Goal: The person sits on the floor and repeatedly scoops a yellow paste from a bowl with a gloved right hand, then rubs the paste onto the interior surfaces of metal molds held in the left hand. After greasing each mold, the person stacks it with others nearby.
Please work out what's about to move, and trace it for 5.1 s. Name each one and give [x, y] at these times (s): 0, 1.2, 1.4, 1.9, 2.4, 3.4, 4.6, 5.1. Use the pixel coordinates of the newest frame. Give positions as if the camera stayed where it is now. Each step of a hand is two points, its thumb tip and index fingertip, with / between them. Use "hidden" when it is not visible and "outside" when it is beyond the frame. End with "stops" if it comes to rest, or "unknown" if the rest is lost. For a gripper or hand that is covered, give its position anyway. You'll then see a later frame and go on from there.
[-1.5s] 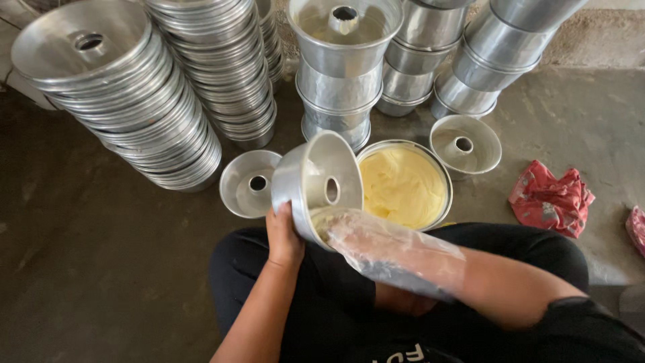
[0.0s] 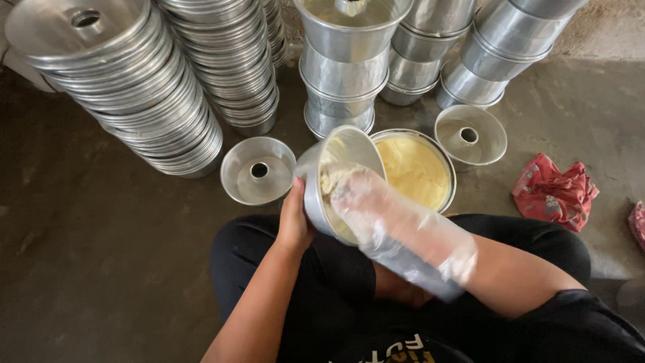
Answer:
round aluminum tube cake mold: [341, 185] [354, 184] [348, 187] [334, 180] [363, 226] [348, 189] [412, 181] [341, 159]
left hand: [295, 182]/[319, 178] [321, 186]/[342, 182] [341, 213]/[338, 190] [288, 188]/[317, 177] [313, 183]/[344, 189] [343, 215]/[339, 191] [394, 238]/[387, 194] [285, 163]/[305, 145]
right hand: [349, 184]/[329, 187] [348, 185]/[341, 185] [356, 179]/[352, 167] [332, 224]/[324, 220] [350, 201]/[345, 192] [329, 183]/[319, 181] [407, 164]/[391, 166] [489, 135]/[464, 114]

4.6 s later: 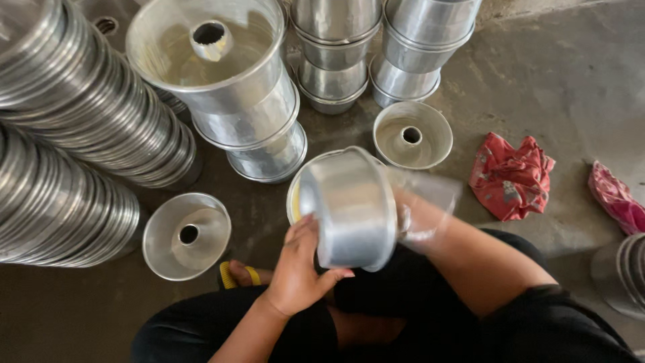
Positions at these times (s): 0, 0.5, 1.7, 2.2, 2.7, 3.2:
round aluminum tube cake mold: [347, 210] [267, 201] [415, 126] [400, 135] stops
round aluminum tube cake mold: [186, 236] [186, 236] [186, 236] [186, 236] [186, 236] [168, 229]
left hand: [347, 271]/[328, 225] [206, 221]/[229, 190] [423, 160]/[422, 139] [378, 171]/[371, 148] [174, 239]/[166, 256] [158, 221]/[155, 225]
right hand: [340, 189]/[325, 193] [398, 166]/[372, 140] [535, 51]/[530, 36] [490, 63]/[488, 44] [430, 100]/[428, 78] [398, 154]/[393, 132]

